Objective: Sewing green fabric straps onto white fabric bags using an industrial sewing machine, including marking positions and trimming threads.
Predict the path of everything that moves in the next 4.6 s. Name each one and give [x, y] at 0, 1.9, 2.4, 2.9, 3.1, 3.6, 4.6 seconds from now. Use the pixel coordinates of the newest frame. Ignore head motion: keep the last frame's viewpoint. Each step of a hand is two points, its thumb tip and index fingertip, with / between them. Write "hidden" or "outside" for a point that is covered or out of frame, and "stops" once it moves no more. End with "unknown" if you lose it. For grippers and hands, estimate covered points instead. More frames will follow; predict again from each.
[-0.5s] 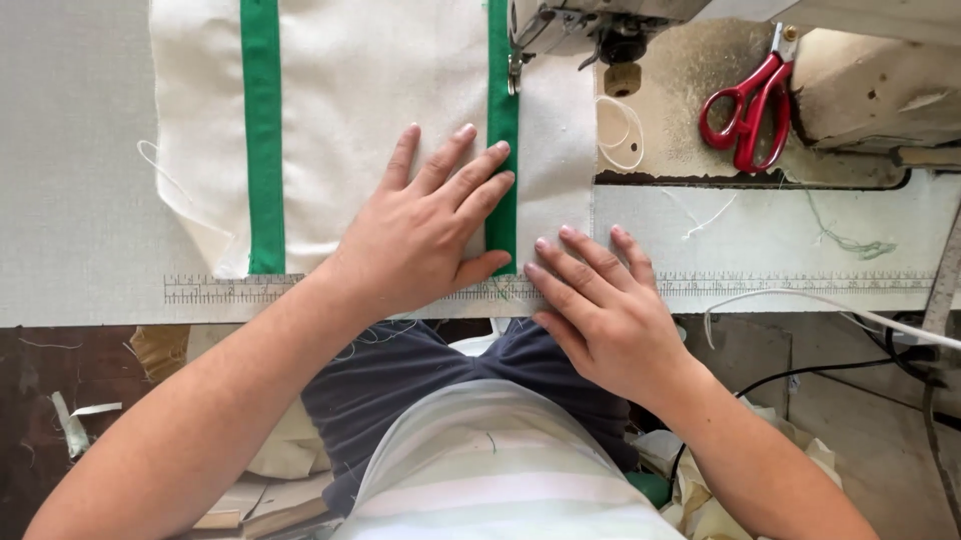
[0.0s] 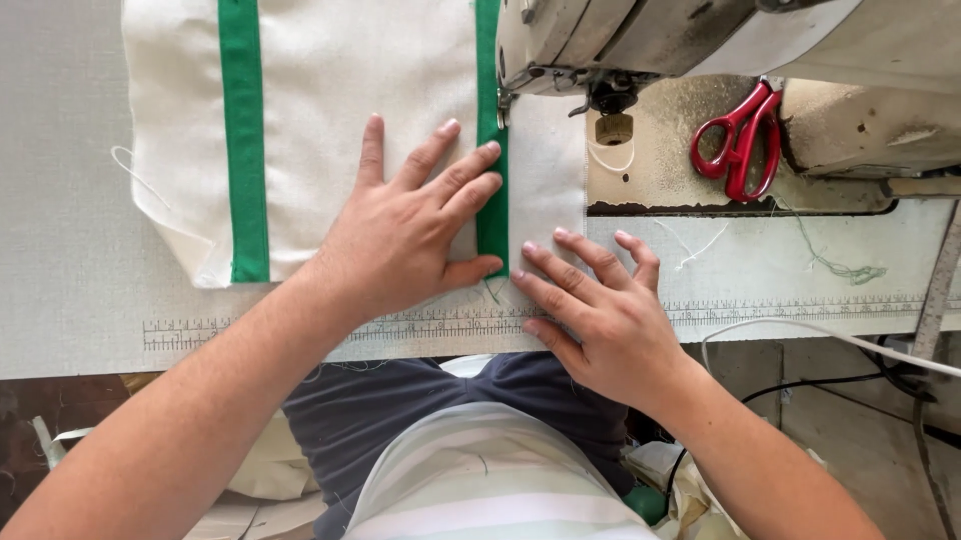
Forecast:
white fabric bag with green straps: [354, 120] outside outside [200, 161] [219, 255] [180, 255] [173, 291]
red-handled scissors: [743, 132] [743, 132] [743, 132] [743, 132] [743, 132] [743, 132] [684, 318]
left hand: [506, 265]/[499, 171] [503, 66]/outside outside [219, 109]/[135, 8] [259, 218]/[175, 130] [437, 239]/[439, 153] [401, 280]/[356, 175]

